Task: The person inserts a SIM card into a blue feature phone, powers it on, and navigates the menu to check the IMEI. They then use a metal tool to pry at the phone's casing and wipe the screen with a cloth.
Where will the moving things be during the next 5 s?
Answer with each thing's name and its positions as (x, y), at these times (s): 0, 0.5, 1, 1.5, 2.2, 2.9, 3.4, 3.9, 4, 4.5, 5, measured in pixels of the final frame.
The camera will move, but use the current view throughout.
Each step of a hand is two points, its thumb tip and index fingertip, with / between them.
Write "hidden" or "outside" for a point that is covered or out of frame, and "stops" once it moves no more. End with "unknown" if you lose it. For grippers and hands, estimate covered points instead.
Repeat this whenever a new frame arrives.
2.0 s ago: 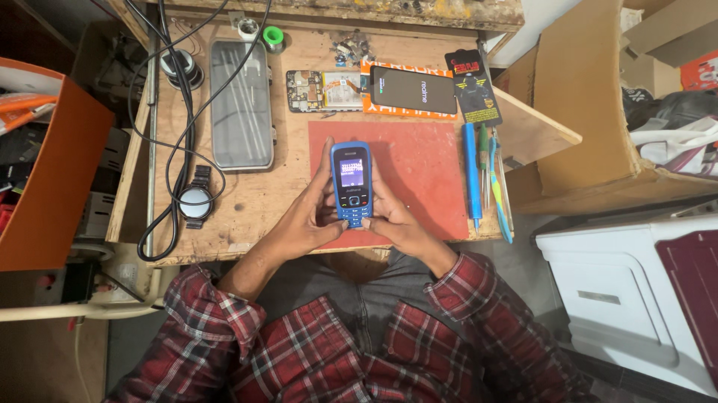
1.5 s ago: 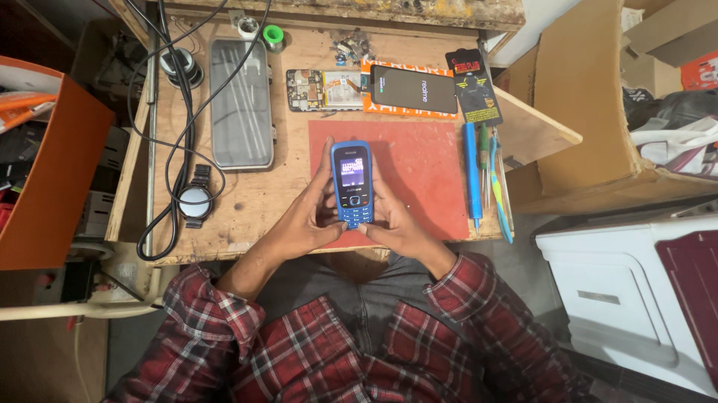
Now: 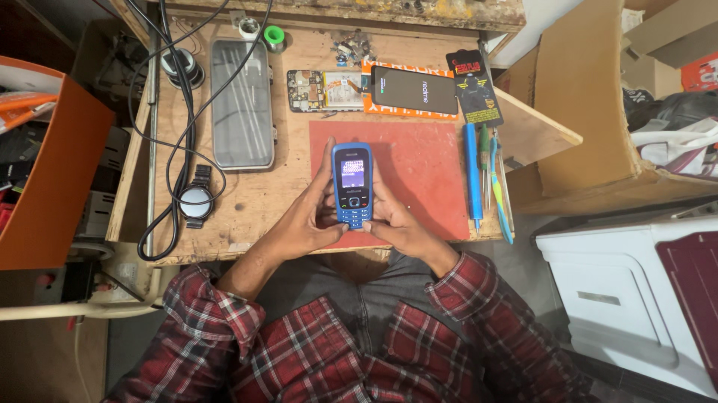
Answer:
left hand: (344, 229)/(329, 139) (346, 213)/(330, 139) stops
right hand: (361, 225)/(370, 156) (354, 225)/(373, 154) (355, 223)/(370, 154) (356, 224)/(371, 153) (358, 228)/(373, 153) (353, 227)/(378, 152) (369, 206)/(368, 157) (354, 227)/(375, 153) stops

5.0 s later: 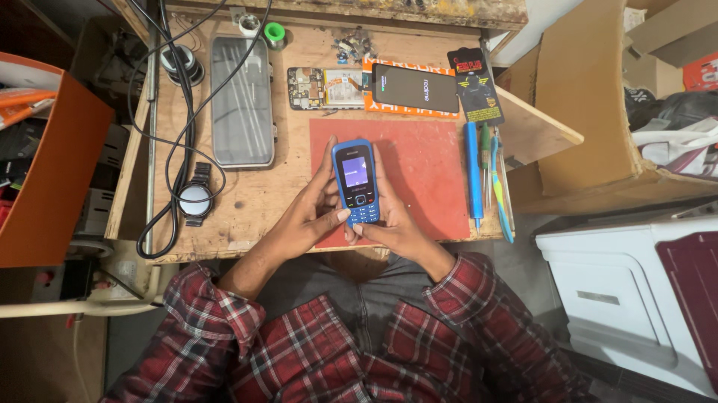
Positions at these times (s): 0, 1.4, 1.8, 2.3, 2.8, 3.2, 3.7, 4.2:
right hand: (354, 225)/(377, 152) (356, 226)/(377, 152) (355, 225)/(375, 152) (370, 201)/(368, 153) (366, 207)/(369, 154) (365, 207)/(367, 157) (360, 207)/(355, 166) (361, 207)/(360, 163)

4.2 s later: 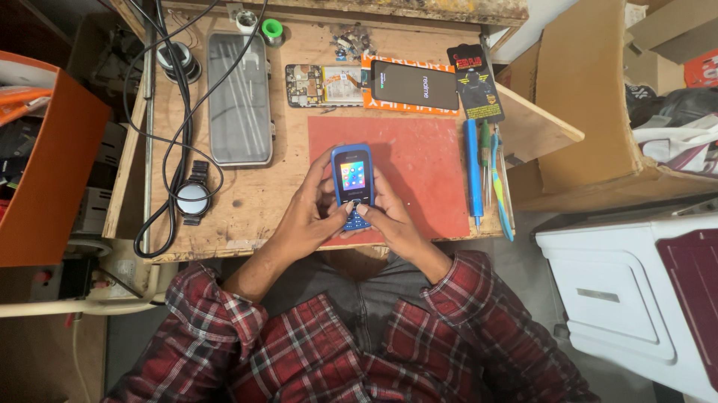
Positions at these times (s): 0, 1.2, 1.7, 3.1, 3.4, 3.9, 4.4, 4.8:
left hand: (349, 209)/(336, 147) (351, 205)/(339, 149) (352, 205)/(340, 152) (348, 205)/(332, 139) (347, 204)/(335, 143) (354, 198)/(338, 140) (363, 200)/(347, 143) (360, 204)/(348, 158)
right hand: (359, 206)/(358, 162) (354, 214)/(356, 163) (357, 209)/(350, 170) (362, 212)/(360, 161) (357, 214)/(358, 161) (362, 206)/(352, 162) (373, 208)/(361, 163) (374, 216)/(361, 172)

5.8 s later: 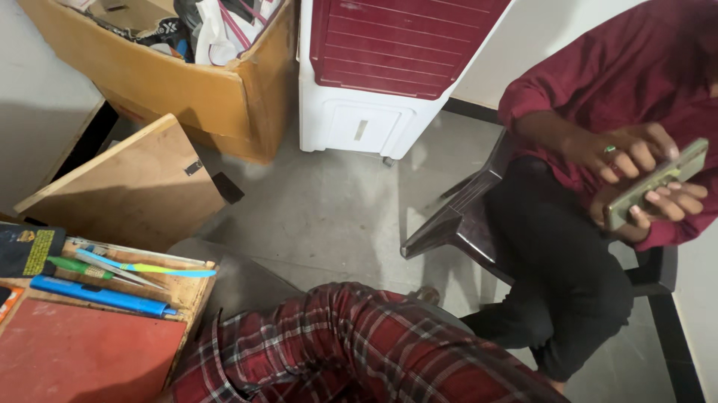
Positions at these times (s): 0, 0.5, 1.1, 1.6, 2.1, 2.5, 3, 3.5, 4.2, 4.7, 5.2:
blue feature phone: (223, 292) (208, 305) (242, 271) (232, 279) (232, 278) (229, 279) (232, 278) (234, 277) (239, 275) (246, 277) (246, 279)
left hand: (158, 383)/(119, 370) (210, 320)/(188, 292) (243, 281)/(225, 251) (236, 287)/(215, 258) (237, 287)/(215, 257) (236, 286)/(216, 258) (238, 287)/(219, 259) (241, 287)/(220, 260) (245, 284)/(228, 255) stops
right hand: (149, 391)/(112, 359) (224, 322)/(211, 280) (324, 233)/(328, 207) (264, 285)/(257, 261) (263, 289)/(258, 251) (259, 294)/(250, 259) (257, 306)/(246, 258) (262, 301)/(255, 255) (266, 289)/(258, 256) (265, 290)/(262, 259) (263, 292)/(259, 263)

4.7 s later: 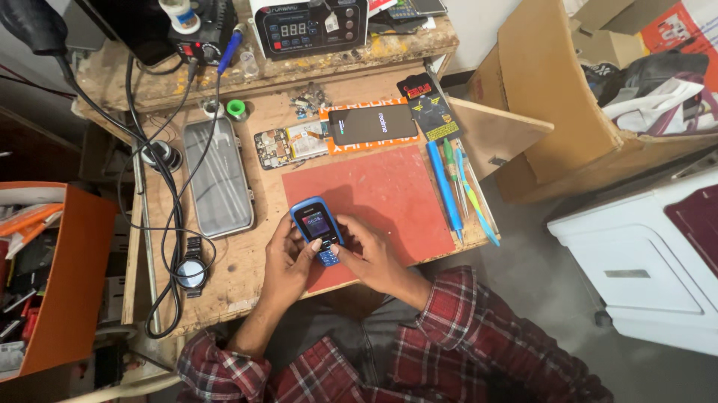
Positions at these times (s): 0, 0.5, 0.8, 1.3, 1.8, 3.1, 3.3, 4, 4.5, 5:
right hand: (334, 248)/(336, 217) (332, 249)/(333, 220) (335, 247)/(334, 216) (360, 225)/(380, 182) (342, 239)/(336, 209) (333, 252)/(337, 218) (334, 250)/(338, 217) (340, 248)/(337, 214) (331, 254)/(330, 213) (331, 252)/(329, 212)

